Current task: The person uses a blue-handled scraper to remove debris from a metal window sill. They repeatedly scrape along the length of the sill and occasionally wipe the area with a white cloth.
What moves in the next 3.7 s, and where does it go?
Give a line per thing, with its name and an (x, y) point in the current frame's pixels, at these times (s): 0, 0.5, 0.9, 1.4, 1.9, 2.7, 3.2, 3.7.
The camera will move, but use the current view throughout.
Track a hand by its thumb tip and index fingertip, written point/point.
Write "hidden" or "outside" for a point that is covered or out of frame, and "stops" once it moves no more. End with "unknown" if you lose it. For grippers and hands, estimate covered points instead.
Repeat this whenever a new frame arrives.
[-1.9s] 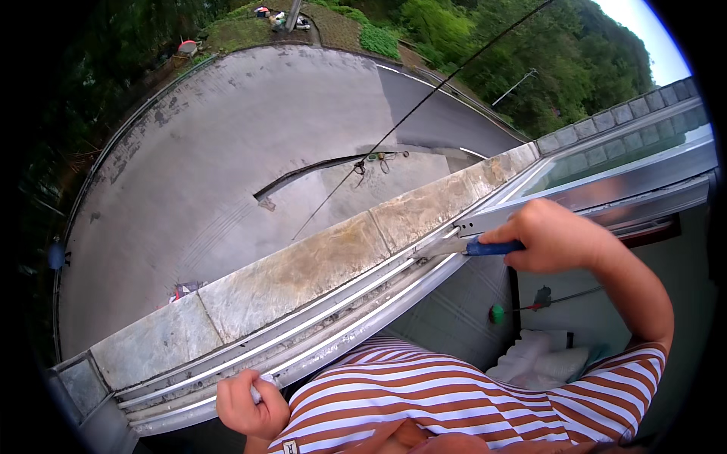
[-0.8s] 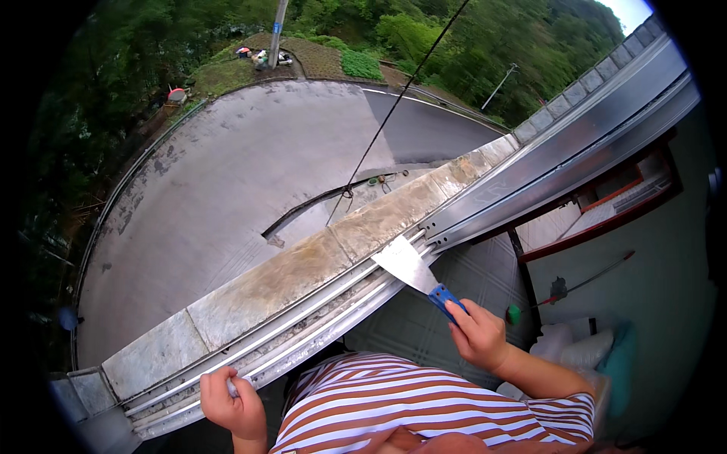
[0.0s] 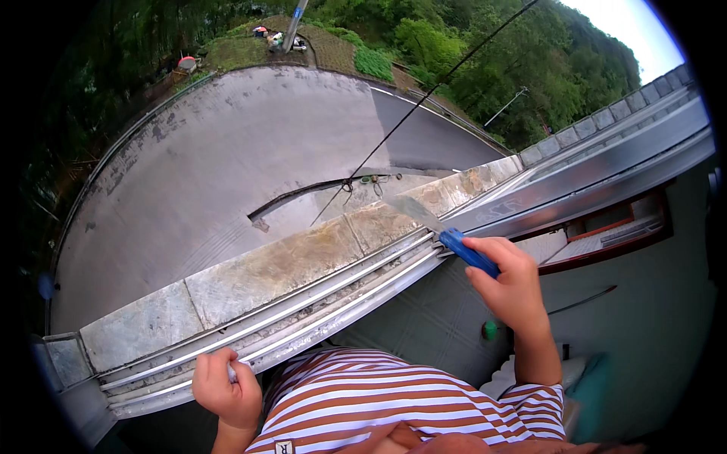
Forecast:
blue-handled metal scraper: (445, 234) (454, 228) (451, 217) (440, 195) (452, 212) (459, 225) (452, 214) (460, 238)
white cloth: (232, 372) (236, 378) (240, 382) (242, 383) (239, 383) stops
right hand: (473, 269)/(472, 241) (491, 239)/(483, 225) (486, 207)/(473, 200) (451, 171)/(449, 168) (472, 197)/(472, 191) (479, 222)/(483, 213) (473, 202)/(475, 198) (486, 240)/(488, 231)

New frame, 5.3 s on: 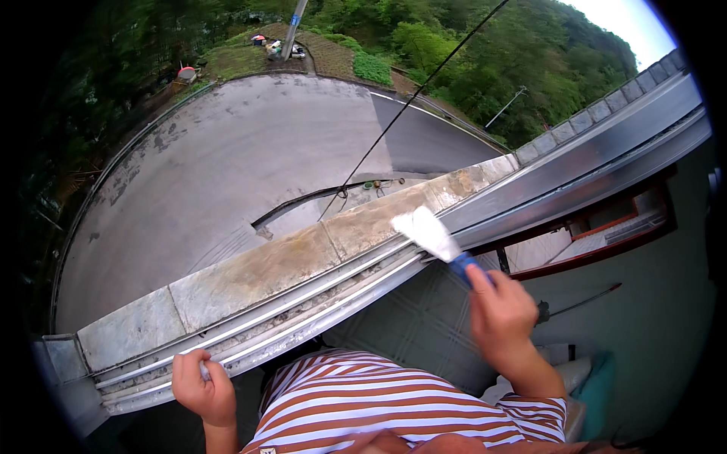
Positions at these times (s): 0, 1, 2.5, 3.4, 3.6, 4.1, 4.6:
blue-handled metal scraper: (456, 259) (371, 244) (395, 297) (376, 272) (351, 248) (371, 300) (378, 313)
right hand: (480, 291)/(475, 266) (393, 224)/(394, 215) (457, 347)/(461, 332) (438, 228)/(441, 233) (368, 175)/(382, 190) (438, 350)/(443, 330) (427, 375)/(434, 355)

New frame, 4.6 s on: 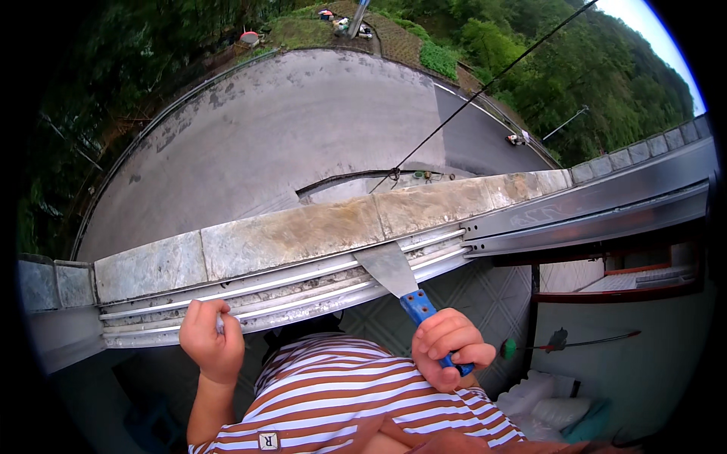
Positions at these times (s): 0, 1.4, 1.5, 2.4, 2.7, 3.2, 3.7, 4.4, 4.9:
blue-handled metal scraper: (413, 300) (474, 280) (468, 274) (463, 293) (494, 274) (487, 288) (472, 262) (447, 303) (445, 304)
right hand: (446, 375)/(458, 356) (496, 308)/(515, 291) (491, 295)/(508, 280) (465, 345)/(485, 328) (511, 328)/(530, 306) (511, 307)/(534, 294) (492, 239)/(509, 243) (456, 343)/(485, 330) (450, 346)/(476, 339)

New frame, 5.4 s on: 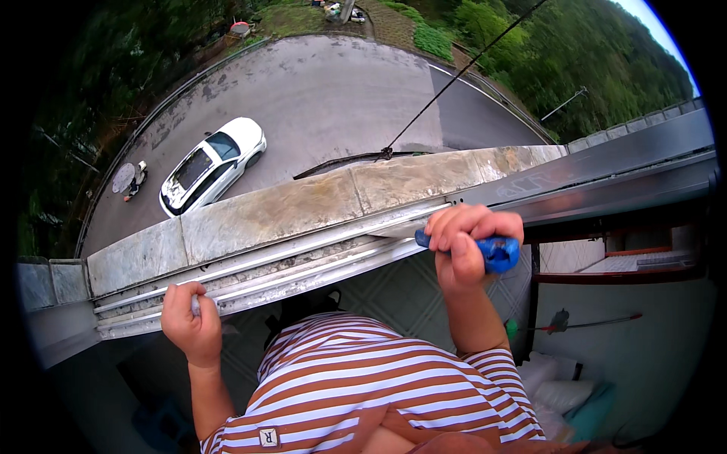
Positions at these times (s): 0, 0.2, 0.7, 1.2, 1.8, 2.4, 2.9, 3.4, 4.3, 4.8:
blue-handled metal scraper: (427, 237) (421, 210) (394, 170) (390, 167) (396, 164) (390, 61) (457, 152) (451, 249) (424, 176) (405, 164)
right hand: (449, 231)/(478, 228) (436, 174)/(461, 175) (388, 108)/(405, 116) (372, 105)/(385, 111) (377, 100)/(387, 103) outside/(424, 13) (518, 99)/(529, 113) (495, 260)/(508, 252) (424, 118)/(440, 126) (390, 104)/(405, 110)

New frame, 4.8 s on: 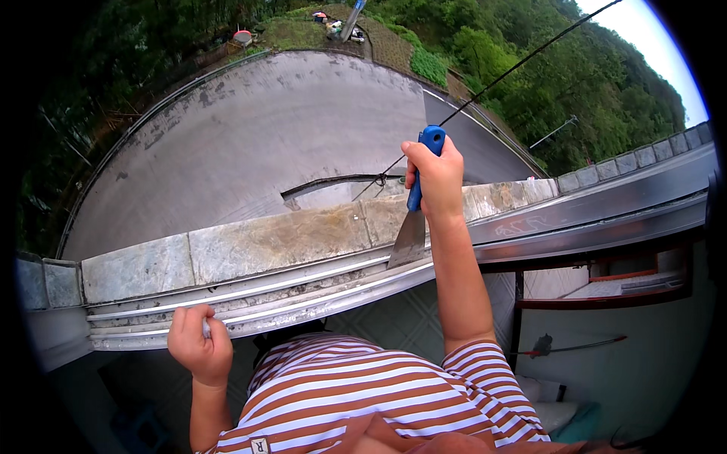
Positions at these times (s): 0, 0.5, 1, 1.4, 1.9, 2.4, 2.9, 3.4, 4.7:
blue-handled metal scraper: (416, 201) (422, 204) (430, 269) (408, 319) (407, 300) (389, 235) (368, 206) (374, 204) (413, 221)
right hand: (407, 142)/(420, 149) (415, 142)/(430, 150) (463, 249)/(484, 252) (425, 383)/(447, 353) (432, 340)/(454, 320) (396, 176)/(424, 181) (353, 139)/(369, 146) (353, 136)/(371, 144) (436, 257)/(469, 251)

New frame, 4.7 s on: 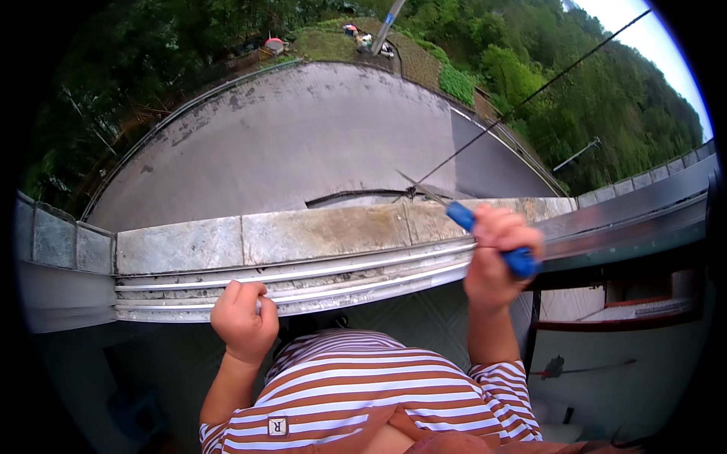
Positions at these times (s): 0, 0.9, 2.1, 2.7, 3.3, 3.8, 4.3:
blue-handled metal scraper: (460, 215) (437, 312) (412, 256) (391, 204) (402, 191) (394, 187) (490, 250)
left hand: (258, 299)/(262, 294) (247, 290)/(253, 287) (263, 292)/(265, 292) (261, 293)/(265, 293) (258, 292)/(263, 290) (262, 293)/(265, 291) (259, 287)/(261, 287)
right hand: (478, 246)/(505, 241) (434, 367)/(465, 351) (430, 208)/(453, 206) (376, 138)/(388, 144) (389, 126)/(399, 130) (362, 186)/(378, 174) (515, 266)/(543, 267)

